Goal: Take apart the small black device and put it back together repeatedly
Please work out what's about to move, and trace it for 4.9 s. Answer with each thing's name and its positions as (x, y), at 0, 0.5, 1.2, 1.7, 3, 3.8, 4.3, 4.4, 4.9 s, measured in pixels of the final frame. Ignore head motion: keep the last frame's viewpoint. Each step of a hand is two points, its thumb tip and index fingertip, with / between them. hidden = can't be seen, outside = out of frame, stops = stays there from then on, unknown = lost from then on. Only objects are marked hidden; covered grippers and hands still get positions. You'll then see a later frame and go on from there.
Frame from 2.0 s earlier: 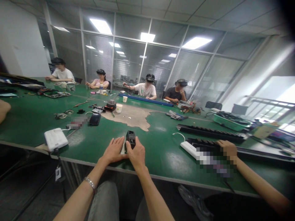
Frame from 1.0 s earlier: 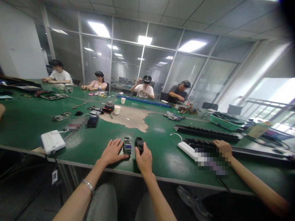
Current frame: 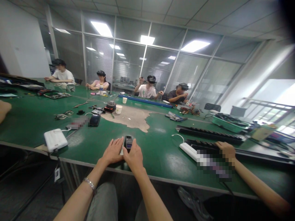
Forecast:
small black device casing: (129, 144) (141, 141) (142, 146) (129, 139) (144, 145) (136, 136) (129, 141) stops
left hand: (123, 154)/(124, 138) (129, 155)/(125, 138) (130, 154)/(126, 137) (126, 153)/(123, 136) unknown
right hand: (126, 148)/(134, 140) (140, 144)/(149, 138) (141, 149)/(148, 141) (128, 143)/(137, 135) (143, 148)/(152, 141) (137, 140)/(145, 132) (128, 144)/(137, 135) stops

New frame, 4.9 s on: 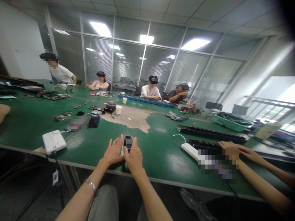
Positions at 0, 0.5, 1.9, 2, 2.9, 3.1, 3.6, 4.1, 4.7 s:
small black device casing: (128, 144) (135, 136) (142, 140) (138, 137) (129, 143) (129, 143) (131, 140) (147, 145) (147, 146)
left hand: (124, 154)/(123, 136) (129, 156)/(124, 136) (131, 155)/(127, 141) unknown
right hand: (128, 147)/(136, 138) (135, 140)/(145, 132) (142, 144)/(151, 137) (137, 141)/(147, 134) (127, 147)/(137, 136) (128, 146)/(136, 138) (129, 144)/(138, 137) (146, 146)/(155, 141) (145, 149)/(155, 143)

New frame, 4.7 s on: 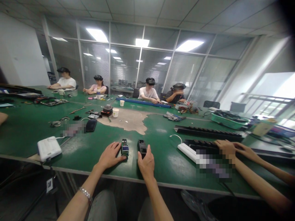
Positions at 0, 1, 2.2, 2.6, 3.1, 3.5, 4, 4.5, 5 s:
small black device casing: (142, 149) (125, 142) (130, 139) (143, 148) (141, 147) (126, 142) (124, 143) stops
right hand: (140, 152)/(150, 146) (123, 146)/(134, 136) (130, 142)/(141, 134) (142, 150)/(152, 143) (140, 150)/(150, 142) (125, 144)/(136, 135) (123, 148)/(133, 137) (121, 150)/(132, 140) (123, 147)/(133, 138)

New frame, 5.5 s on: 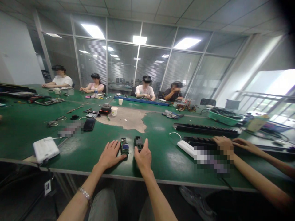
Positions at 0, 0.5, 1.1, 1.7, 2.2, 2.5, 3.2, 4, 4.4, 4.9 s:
small black device casing: (138, 144) (139, 145) (125, 140) (123, 141) (124, 143) (124, 143) (138, 141) (138, 143) (125, 139) (123, 142)
right hand: (138, 147)/(148, 139) (138, 149)/(148, 140) (124, 143)/(135, 133) (123, 146)/(132, 134) (122, 148)/(131, 138) (123, 146)/(133, 136) (138, 143)/(149, 136) (137, 146)/(147, 138) (123, 142)/(135, 133) (120, 146)/(132, 136)

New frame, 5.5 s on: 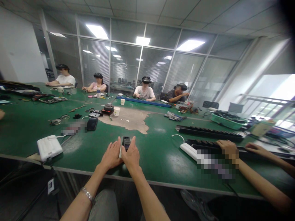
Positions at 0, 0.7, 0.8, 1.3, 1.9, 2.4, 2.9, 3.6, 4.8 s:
small black device casing: (126, 144) (145, 146) (145, 146) (142, 143) (127, 140) (126, 141) (126, 143) (127, 141) (137, 140)
right hand: (125, 146)/(136, 137) (145, 149)/(155, 142) (144, 150)/(154, 143) (141, 146)/(152, 138) (126, 144)/(137, 134) (125, 146)/(135, 135) (123, 145)/(134, 135) (128, 143)/(139, 134) (136, 144)/(147, 137)

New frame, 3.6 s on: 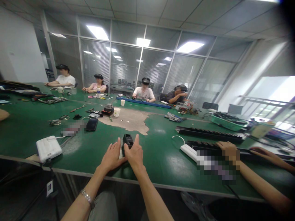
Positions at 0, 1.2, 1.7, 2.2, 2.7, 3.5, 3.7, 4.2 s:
small black device casing: (128, 142) (138, 141) (127, 142) (126, 144) (130, 138) (148, 149) (142, 142) (127, 142)
right hand: (128, 144)/(140, 135) (136, 146)/(147, 138) (125, 145)/(137, 136) (123, 149)/(136, 139) (129, 141)/(142, 133) (146, 152)/(157, 145) (140, 146)/(151, 138) (126, 145)/(137, 135)

